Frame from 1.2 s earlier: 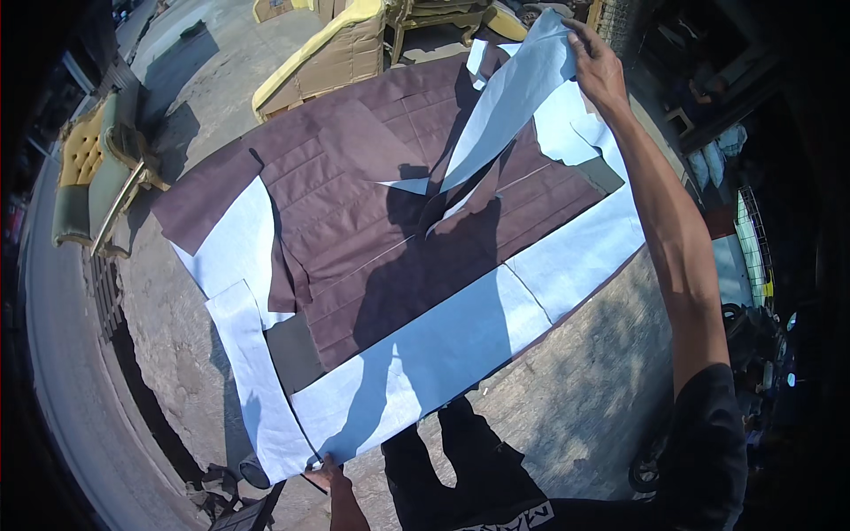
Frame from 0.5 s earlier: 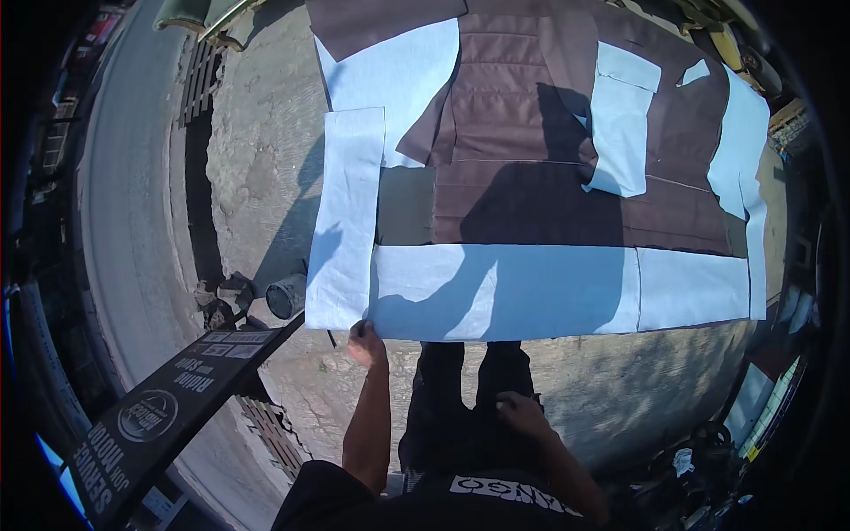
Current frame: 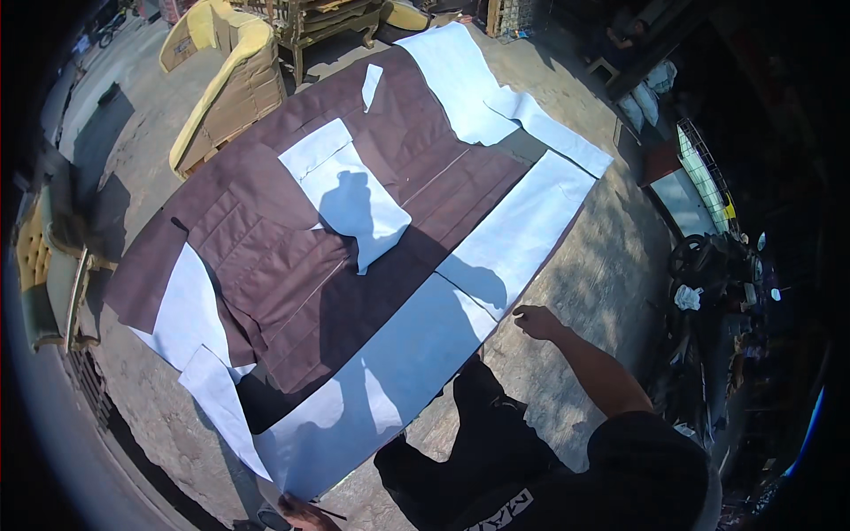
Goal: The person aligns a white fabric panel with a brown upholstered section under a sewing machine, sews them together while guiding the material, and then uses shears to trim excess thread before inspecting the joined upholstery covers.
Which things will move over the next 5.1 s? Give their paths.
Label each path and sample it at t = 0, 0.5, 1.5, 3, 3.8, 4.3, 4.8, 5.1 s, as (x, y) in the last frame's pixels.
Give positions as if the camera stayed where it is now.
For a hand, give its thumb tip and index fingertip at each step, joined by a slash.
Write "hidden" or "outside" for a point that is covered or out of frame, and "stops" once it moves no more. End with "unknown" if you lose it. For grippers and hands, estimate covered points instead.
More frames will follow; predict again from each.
white-backed brown fabric strip: (222, 409) (251, 396) (333, 359) (650, 65) (641, 22) (614, 0) outside outside
white-backed brown fabric strip: (552, 131) (552, 131) (559, 143) (677, 84) (647, 33) (614, 8) outside outside
left hand: (283, 493)/(284, 495) (299, 391)/(281, 400) (383, 435)/(362, 448) (646, 55)/(644, 54) (637, 17)/(638, 16) outside outside outside
right hand: (517, 322)/(516, 314) (587, 191)/(591, 181) (568, 192)/(567, 189) (685, 93)/(683, 95) (643, 20)/(643, 16) (616, 0)/outside outside outside

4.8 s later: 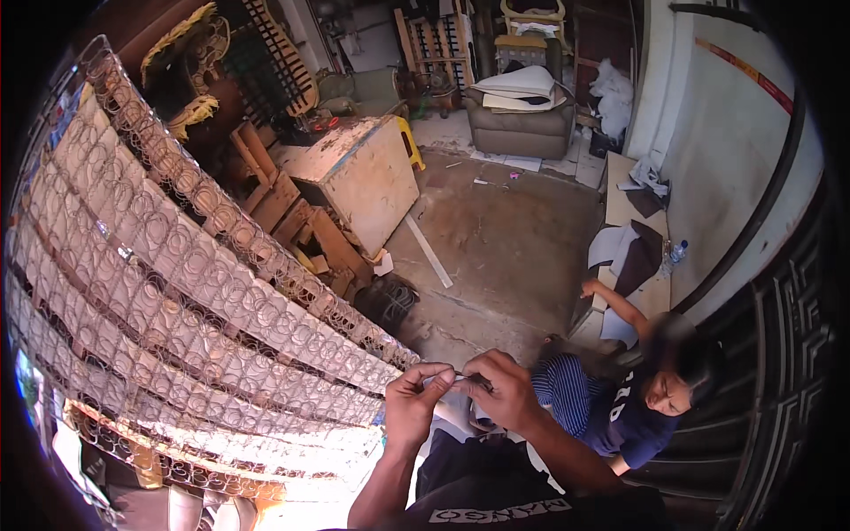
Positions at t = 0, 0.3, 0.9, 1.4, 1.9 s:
white-backed brown fabric strip: (452, 409) (464, 284) (454, 125) (445, 74) (401, 64)
white-backed brown fabric strip: (467, 414) (482, 292) (462, 125) (452, 72) (408, 61)
left hand: (449, 375)/(449, 369) (446, 261)/(445, 259) (447, 120)/(447, 121) (440, 75)/(437, 76) (377, 59)/(373, 59)
right hand: (457, 391)/(466, 372) (455, 265)/(461, 257) (455, 115)/(457, 108) (442, 68)/(432, 65) (419, 66)/(414, 67)

